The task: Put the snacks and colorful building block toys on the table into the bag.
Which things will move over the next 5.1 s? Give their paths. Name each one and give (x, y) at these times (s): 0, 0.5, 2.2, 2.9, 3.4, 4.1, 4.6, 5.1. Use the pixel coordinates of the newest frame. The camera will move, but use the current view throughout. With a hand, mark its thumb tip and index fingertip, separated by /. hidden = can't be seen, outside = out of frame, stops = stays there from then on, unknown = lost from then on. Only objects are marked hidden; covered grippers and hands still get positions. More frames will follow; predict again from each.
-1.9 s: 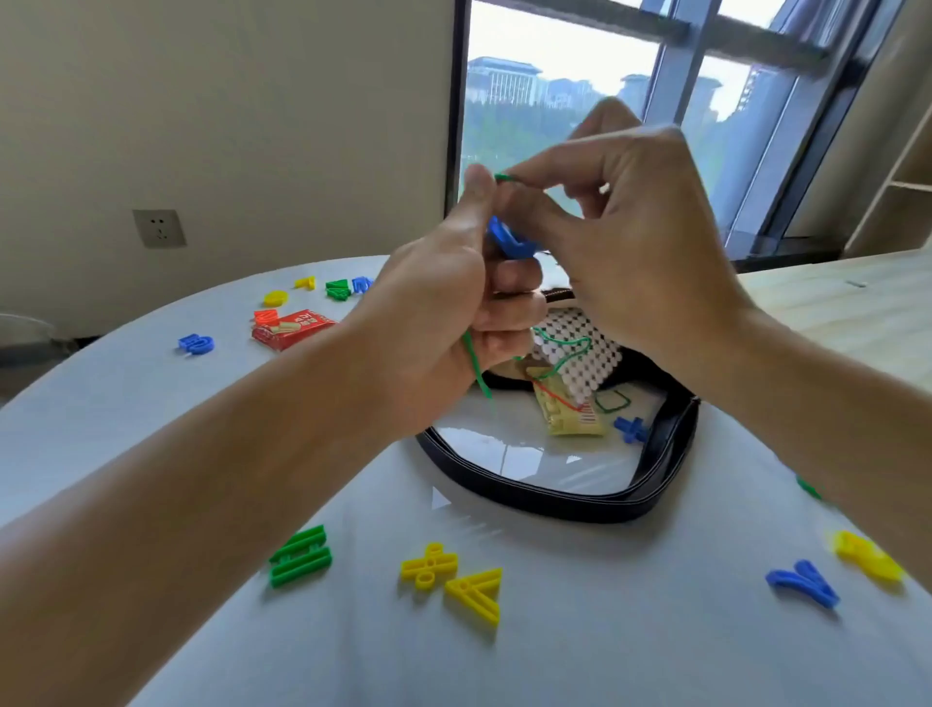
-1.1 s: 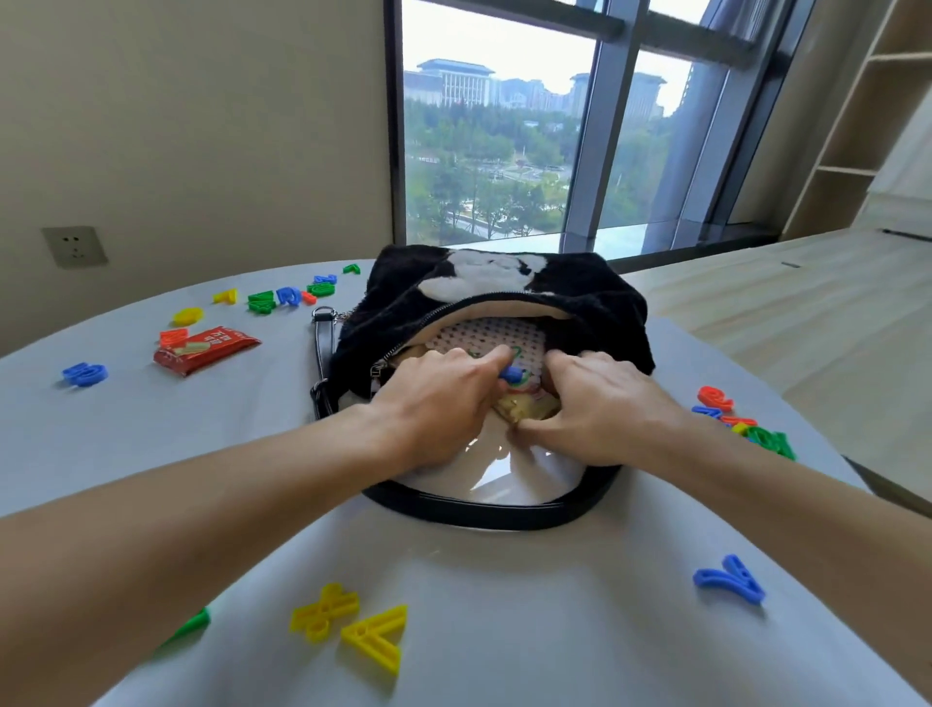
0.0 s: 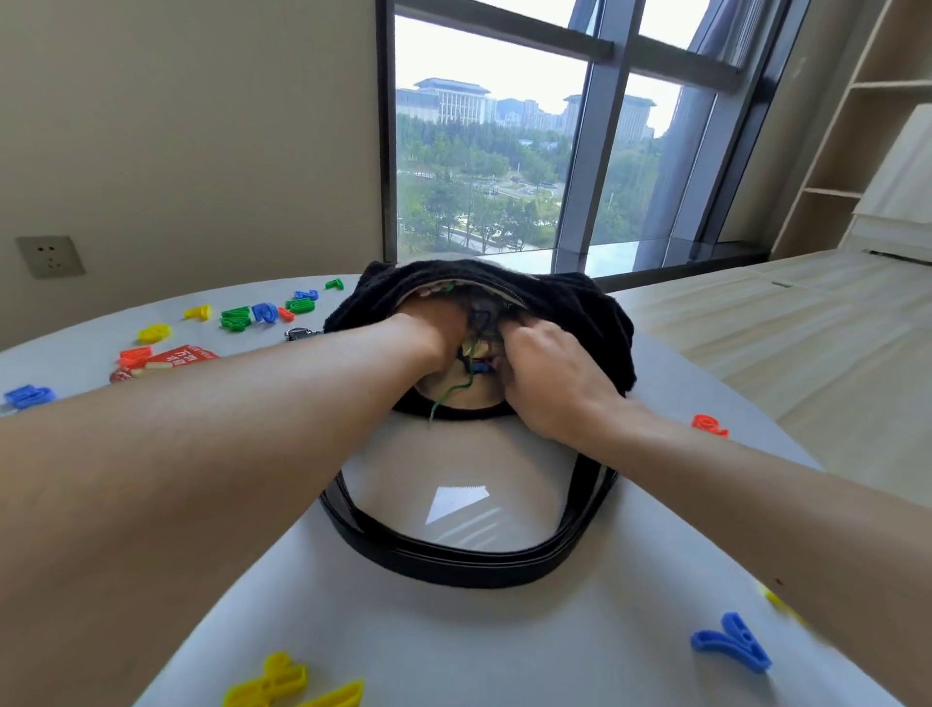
black furry bag with white bear: (481, 299) (478, 333) stops
bunch of colorful number and symbol blocks: (711, 427) (711, 427) (761, 491) (610, 643) outside outside outside outside
left hand: (438, 363)/(450, 324) (416, 391)/(429, 387) unknown
right hand: (509, 368)/(510, 363) (484, 387)/(487, 392) (754, 443)/(694, 424) unknown

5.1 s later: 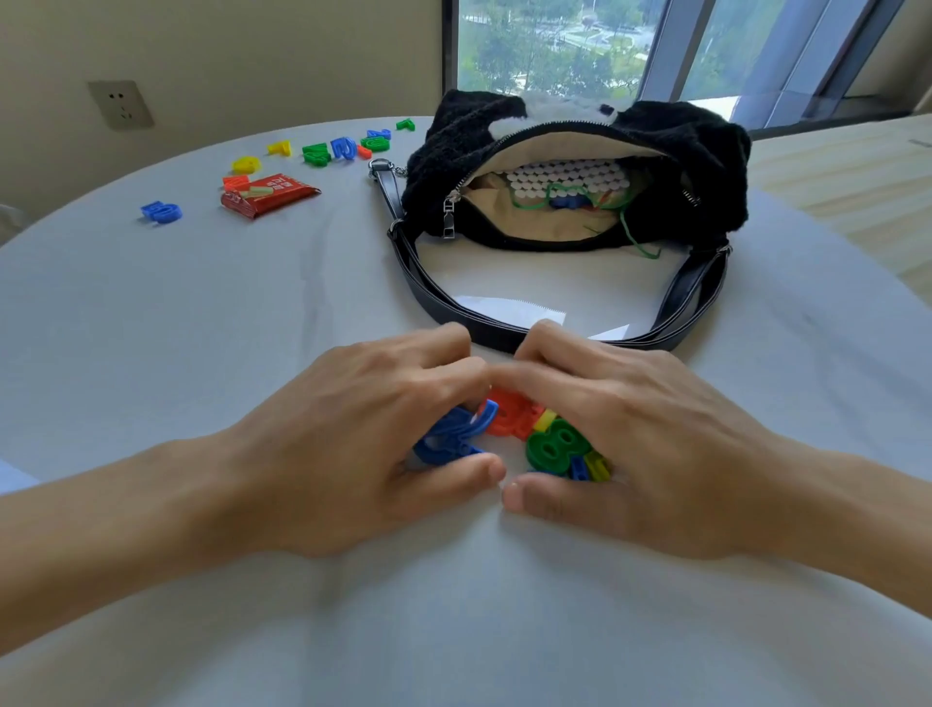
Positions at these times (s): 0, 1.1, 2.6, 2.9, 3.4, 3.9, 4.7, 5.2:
bunch of colorful number and symbol blocks: (513, 433) (521, 424) (357, 283) (309, 252) (298, 249) (289, 260) (248, 239) (328, 290)
left hand: (518, 464)/(472, 426) (539, 417)/(510, 393) (330, 139)/(406, 181) (292, 150)/(320, 221) (262, 146)/(311, 222) (251, 174)/(298, 241) (197, 157)/(258, 219) (290, 207)/(333, 269)
right hand: (490, 488)/(476, 388) (552, 407)/(555, 427) (311, 174)/(310, 125) (620, 314)/(660, 360) (292, 533)/(441, 434) (348, 439)/(412, 414) (272, 414)/(316, 392) (355, 212)/(379, 217)

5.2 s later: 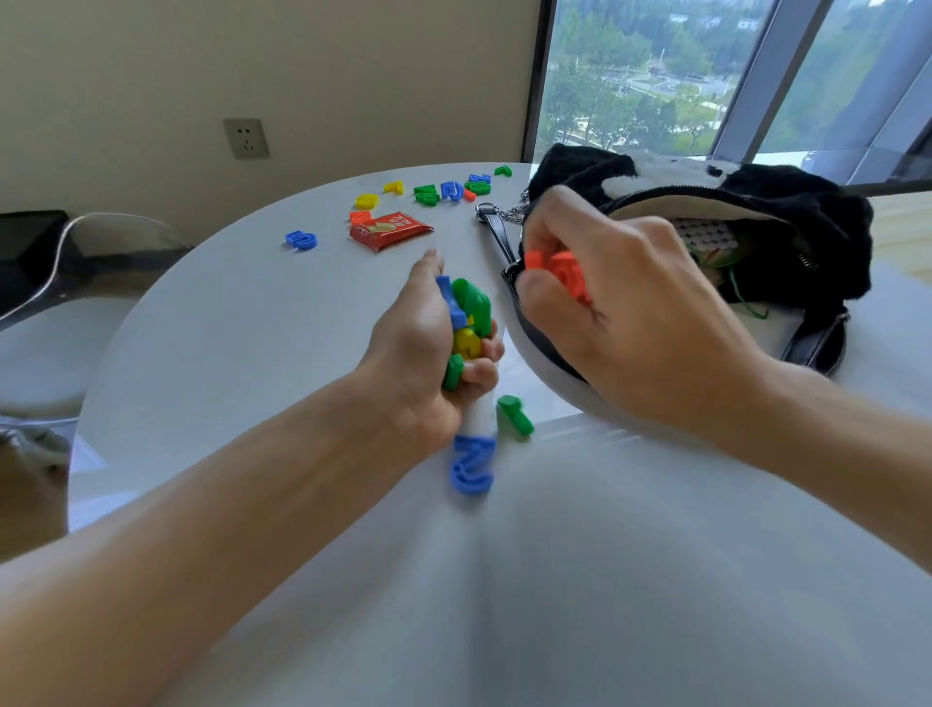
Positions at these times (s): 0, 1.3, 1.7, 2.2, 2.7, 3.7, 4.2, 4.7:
black furry bag with white bear: (706, 216) (706, 216) (706, 216) (706, 216) (706, 216) (706, 216) (706, 216) (653, 158)
bunch of colorful number and symbol blocks: (465, 327) (425, 293) (438, 307) (490, 326) (509, 313) (621, 121) (637, 243) (708, 198)
left hand: (440, 252)/(474, 309) (398, 239)/(455, 270) (415, 247)/(470, 284) (493, 251)/(542, 283) (535, 237)/(566, 271) (645, 32)/(689, 21) (636, 201)/(682, 189) (686, 166)/(739, 143)
right hand: (525, 267)/(538, 272) (465, 419)/(460, 400) (481, 538)/(508, 526) (503, 310)/(523, 300) (547, 272)/(530, 260) (726, 36)/outside (690, 222)/(695, 185) (706, 32)/(718, 33)

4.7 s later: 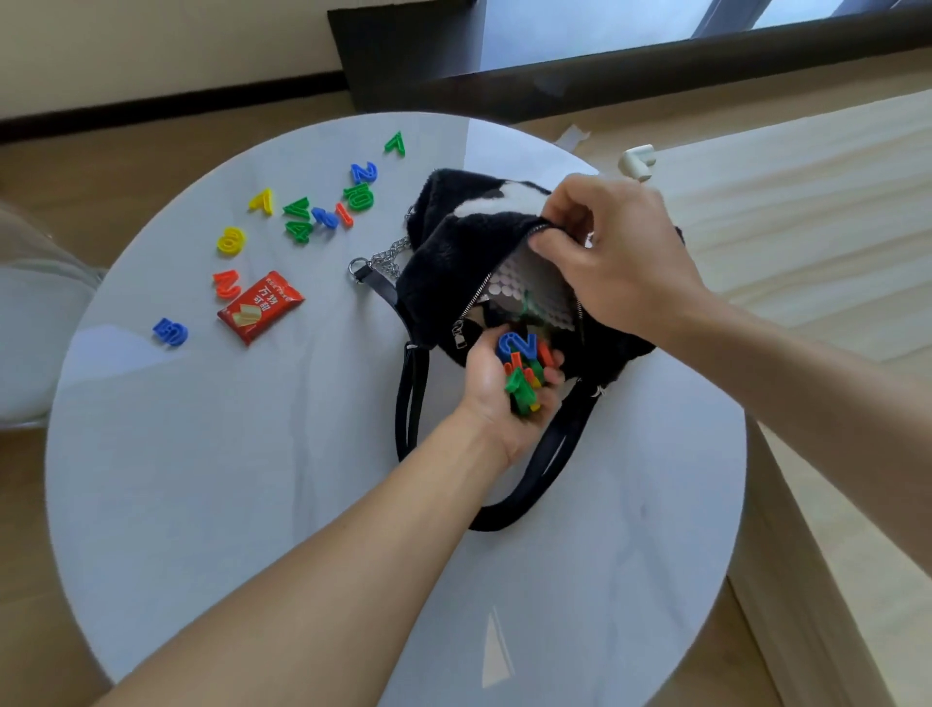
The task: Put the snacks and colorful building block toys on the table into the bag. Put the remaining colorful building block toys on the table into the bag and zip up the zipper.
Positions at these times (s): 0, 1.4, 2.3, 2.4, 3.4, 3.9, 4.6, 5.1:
black furry bag with white bear: (510, 270) (523, 276) (539, 284) (537, 290) (543, 298) (543, 298) (543, 298) (541, 286)
red snack packet: (261, 306) (261, 306) (261, 306) (261, 306) (261, 306) (243, 322) (482, 433) (512, 372)
left hand: (514, 330)/(545, 350) (559, 392)/(553, 406) (528, 394)/(539, 373) (526, 386)/(529, 369) (251, 389)/(265, 366) (146, 323)/(152, 288) (414, 370)/(432, 368) (446, 319)/(470, 308)
right hand: (536, 228)/(546, 237) (544, 249)/(556, 251) (574, 317)/(560, 297) (579, 344)/(558, 329) (372, 414)/(368, 377) (242, 308)/(238, 280) (449, 433)/(458, 463) (484, 369)/(486, 390)

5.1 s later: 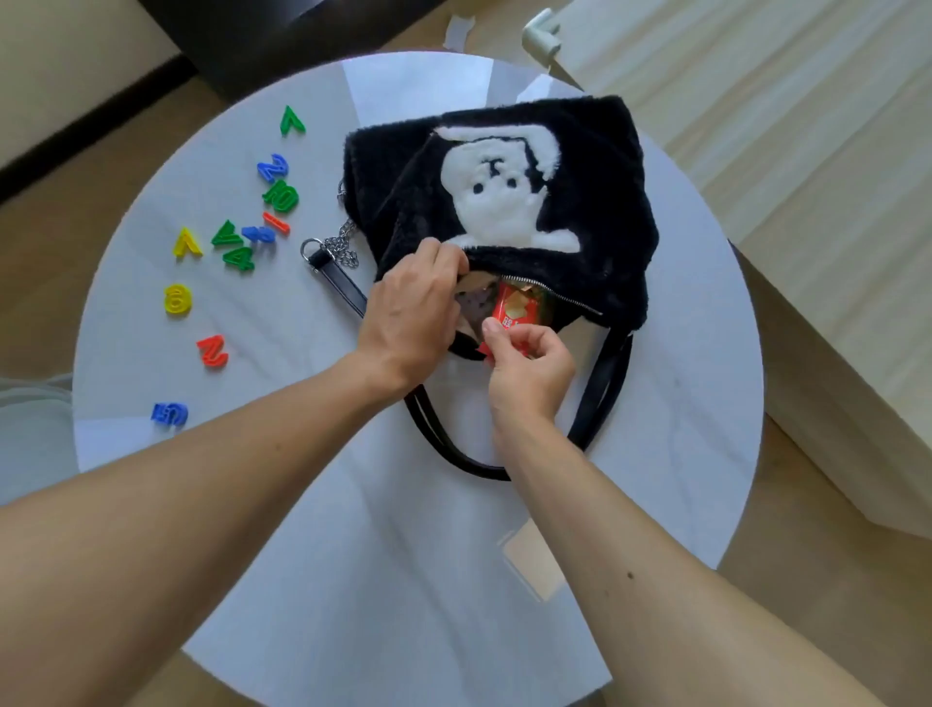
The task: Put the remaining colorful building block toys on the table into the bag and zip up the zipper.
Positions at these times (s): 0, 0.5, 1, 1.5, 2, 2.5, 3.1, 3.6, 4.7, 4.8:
black furry bag with white bear: (502, 211) (510, 224) (502, 232) stops
bunch of colorful number blocks: (236, 245) (236, 245) (236, 245) (239, 250) (235, 262) (234, 311) (234, 327) (219, 319) (208, 378) (205, 392)
left hand: (434, 289)/(452, 267) (433, 318)/(461, 300) (232, 409)/(189, 351) (225, 344)/(147, 284) (250, 309)/(218, 243) (233, 337)/(207, 298) (229, 331)/(206, 325) (220, 324)/(216, 309) (194, 326)/(198, 323) (193, 344)/(189, 348)
right hand: (489, 320)/(499, 339) (468, 342)/(452, 336) (341, 328)/(339, 276) (279, 182)/(262, 100) (232, 282)/(230, 213) (219, 317)/(238, 280) (230, 315)/(244, 302) (233, 238)/(237, 252) (151, 331)/(158, 309) (230, 307)/(235, 279)

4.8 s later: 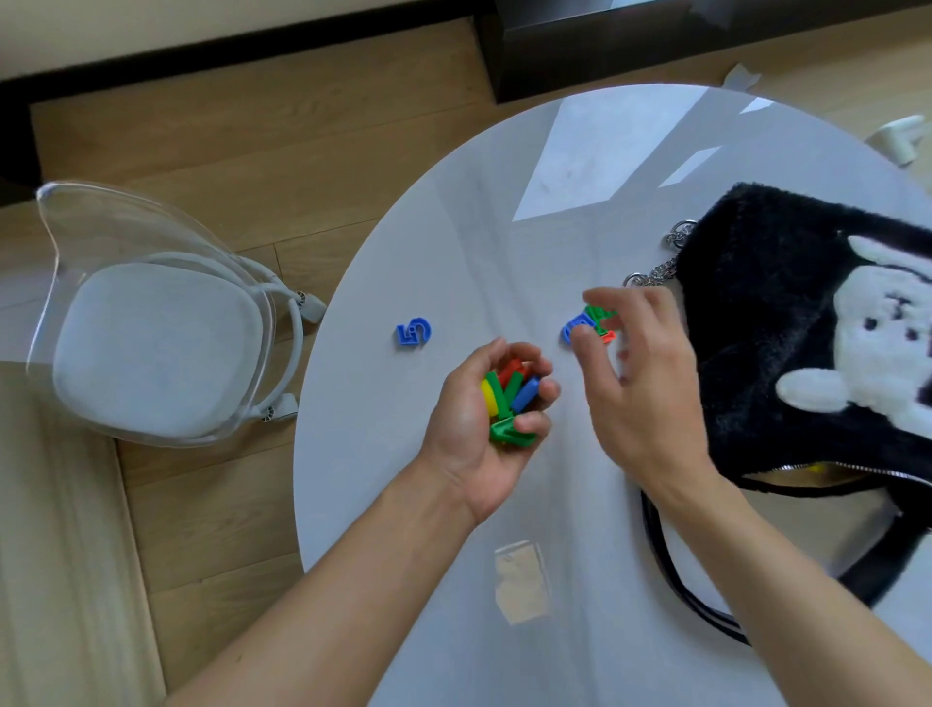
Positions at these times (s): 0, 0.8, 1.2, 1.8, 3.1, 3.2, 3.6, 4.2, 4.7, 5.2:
bunch of colorful number blocks: (510, 404) (496, 434) (533, 401) (429, 440) outside outside outside outside stops
left hand: (514, 344)/(538, 359) (497, 385)/(520, 399) (520, 355)/(565, 373) (444, 376)/(463, 403) (859, 540)/(880, 590) (875, 500)/(902, 548) (905, 390)/(922, 361) (905, 430)/(891, 408) (822, 530)/(847, 527) (712, 463)/(692, 461)
right hand: (582, 326)/(589, 295) (556, 362)/(559, 325) (531, 407)/(527, 342) (438, 317)/(427, 294) (930, 469)/outside outside outside outside outside outside

